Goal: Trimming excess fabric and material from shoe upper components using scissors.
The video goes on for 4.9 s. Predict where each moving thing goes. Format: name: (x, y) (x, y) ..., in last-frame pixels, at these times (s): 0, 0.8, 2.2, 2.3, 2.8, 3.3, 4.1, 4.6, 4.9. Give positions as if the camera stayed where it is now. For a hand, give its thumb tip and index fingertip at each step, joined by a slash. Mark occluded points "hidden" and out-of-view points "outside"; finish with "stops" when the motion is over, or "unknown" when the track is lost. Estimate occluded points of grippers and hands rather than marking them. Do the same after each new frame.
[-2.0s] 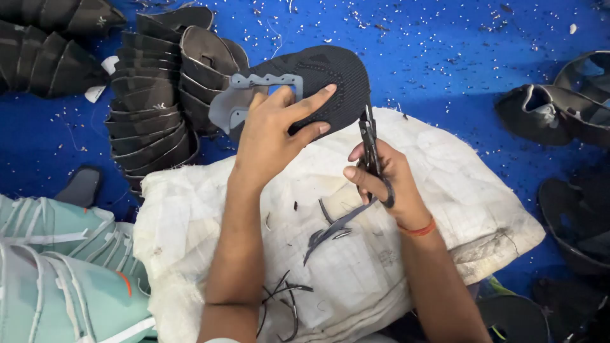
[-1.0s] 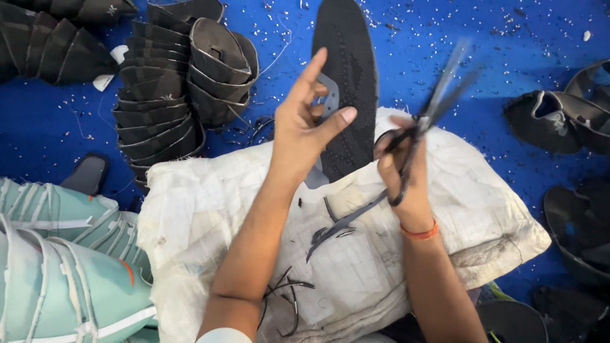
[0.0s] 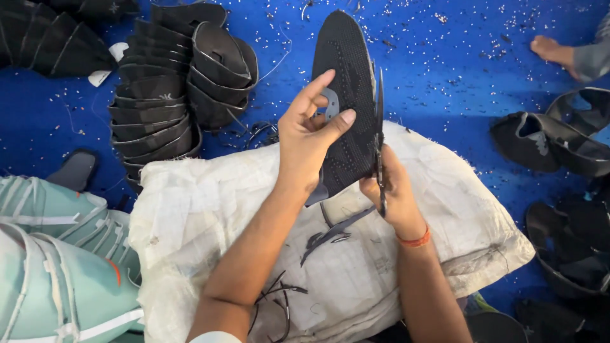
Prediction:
black-handled scissors: (379, 145) (391, 133) (428, 146) (422, 141) (361, 148) (473, 154) (565, 313) (594, 99) (402, 71)
black shoe upper with grey trim: (345, 105) (340, 102) (355, 2) outside (188, 42) stops
black shoe upper with grey trim: (496, 329) (496, 329) (496, 329) (496, 329) (496, 329) (496, 329) (511, 292) (598, 109) (293, 136)
left hand: (354, 119)/(332, 74) (354, 116)/(331, 75) (345, 15)/outside outside (207, 87)/(210, 76) (250, 119)/(252, 118) (251, 114)/(255, 112) (300, 111)/(306, 106) (259, 161)/(300, 125)
right hand: (364, 179)/(362, 154) (370, 168)/(375, 141) (394, 155)/(404, 141) (386, 160)/(394, 143) (337, 162)/(344, 146) (443, 166)/(466, 146) (540, 312)/(554, 317) (531, 76)/(569, 72) (352, 86)/(375, 82)

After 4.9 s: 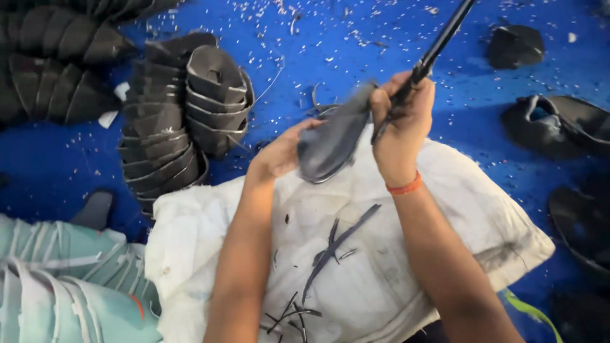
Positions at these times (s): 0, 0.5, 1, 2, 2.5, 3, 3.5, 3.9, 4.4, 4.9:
black-handled scissors: (421, 70) (334, 105) (323, 119) (337, 109) (340, 110) (359, 103) (378, 124) (299, 227) (284, 225) (281, 225)
black shoe upper with grey trim: (335, 138) (296, 153) (283, 160) (277, 159) (255, 153) (246, 154) (259, 172) (158, 165) (187, 178) (204, 178)
left hand: (297, 167)/(330, 131) (303, 103)/(297, 90) (295, 94)/(299, 88) (286, 90)/(287, 79) (273, 97)/(280, 80) (236, 123)/(250, 102) (137, 87)/(157, 67) (196, 90)/(217, 68) (240, 122)/(241, 81) (229, 111)/(245, 93)
right hand: (376, 89)/(396, 83) (316, 137)/(334, 123) (307, 152)/(319, 131) (318, 143)/(328, 126) (318, 144)/(326, 128) (331, 145)/(337, 128) (350, 161)/(358, 151) (319, 229)/(288, 240) (327, 259)/(274, 257) (304, 268)/(270, 256)

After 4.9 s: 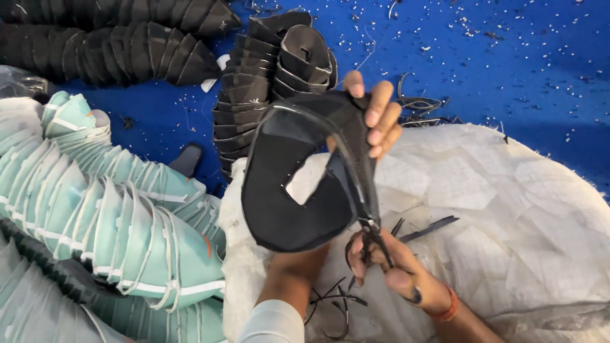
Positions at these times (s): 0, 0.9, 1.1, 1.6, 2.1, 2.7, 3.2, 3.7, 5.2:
black-handled scissors: (368, 224) (378, 237) (374, 232) (394, 231) (407, 217) (451, 182) (431, 185) (417, 180) (392, 232)
black shoe upper with grey trim: (307, 171) (309, 172) (313, 174) (306, 179) (305, 173) (358, 143) (362, 128) (348, 130) (316, 175)
left hand: (333, 104)/(352, 86) (354, 117)/(373, 111) (362, 122)/(374, 122) (353, 113)/(377, 103) (344, 112)/(374, 110) (353, 91)/(382, 90) (409, 65)/(430, 69) (390, 81)/(414, 82) (383, 139)/(391, 153)
right hand: (388, 274)/(352, 251) (366, 274)/(375, 265) (377, 278)/(365, 256) (387, 280)/(382, 260) (431, 275)/(391, 244) (446, 224)/(437, 218) (419, 236)/(405, 215) (404, 222)/(404, 213) (392, 279)/(386, 266)

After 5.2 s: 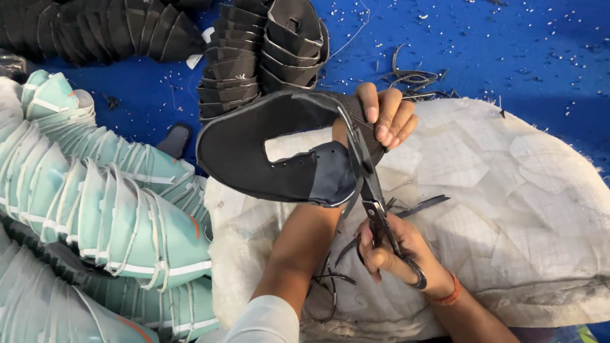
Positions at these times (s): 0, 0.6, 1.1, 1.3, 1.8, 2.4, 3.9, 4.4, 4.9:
black-handled scissors: (374, 206) (379, 210) (387, 210) (400, 207) (380, 225) (382, 225) (458, 206) (508, 149) (502, 151)
black shoe upper with grey trim: (288, 148) (283, 154) (283, 157) (286, 158) (267, 147) (270, 148) (340, 116) (365, 91) (360, 87)
left hand: (360, 105)/(369, 121) (368, 129)/(373, 139) (378, 143)/(390, 150) (338, 121)/(377, 74) (342, 119)/(369, 131) (341, 119)/(368, 136) (355, 147)/(374, 136) (420, 94)/(440, 92) (414, 92)/(435, 102)
right hand: (371, 254)/(367, 241) (376, 250)/(376, 242) (397, 258)/(378, 241) (398, 247)/(389, 236) (434, 270)/(358, 252) (378, 265)/(375, 253) (429, 243)/(415, 244) (489, 170)/(476, 172) unknown

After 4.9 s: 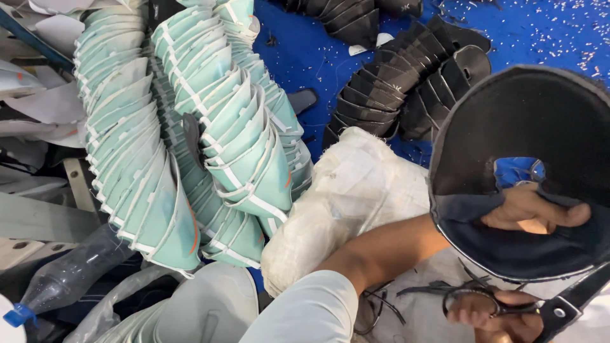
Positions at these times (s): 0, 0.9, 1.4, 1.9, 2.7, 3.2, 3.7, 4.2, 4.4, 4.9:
black-handled scissors: (566, 313) (566, 305) (528, 321) (551, 333) outside outside outside (581, 283) (583, 284) (599, 296)
black shoe upper with grey trim: (522, 171) (524, 166) (485, 175) (471, 167) outside outside (593, 271) (564, 183) (571, 195) (586, 193)
left hand: (577, 208)/(589, 228) (583, 200)/(600, 213) (582, 253)/(596, 265) (531, 218)/(556, 243) (573, 198)/(579, 189) (556, 207)/(585, 186) (592, 292)/outside outside/(604, 158) outside/(606, 165) outside

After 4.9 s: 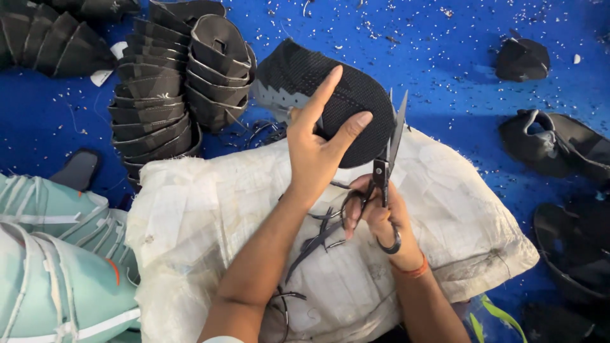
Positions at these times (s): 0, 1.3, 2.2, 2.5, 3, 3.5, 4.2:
black-handled scissors: (381, 171) (385, 159) (359, 199) (357, 198) (358, 195) stops
black shoe upper with grey trim: (326, 103) (327, 103) (326, 131) (324, 130) (321, 140) stops
left hand: (363, 114)/(332, 72) (358, 143)/(341, 69) (341, 165)/(327, 87) (337, 172)/(327, 92) (334, 177)/(333, 100) (330, 184)/(347, 117) (327, 183)/(344, 116)
right hand: (380, 218)/(354, 185) (363, 197)/(362, 182) (343, 242)/(340, 216) (346, 241)/(339, 215) (348, 240)/(338, 209) (341, 229)/(340, 209) (342, 227)/(339, 208)

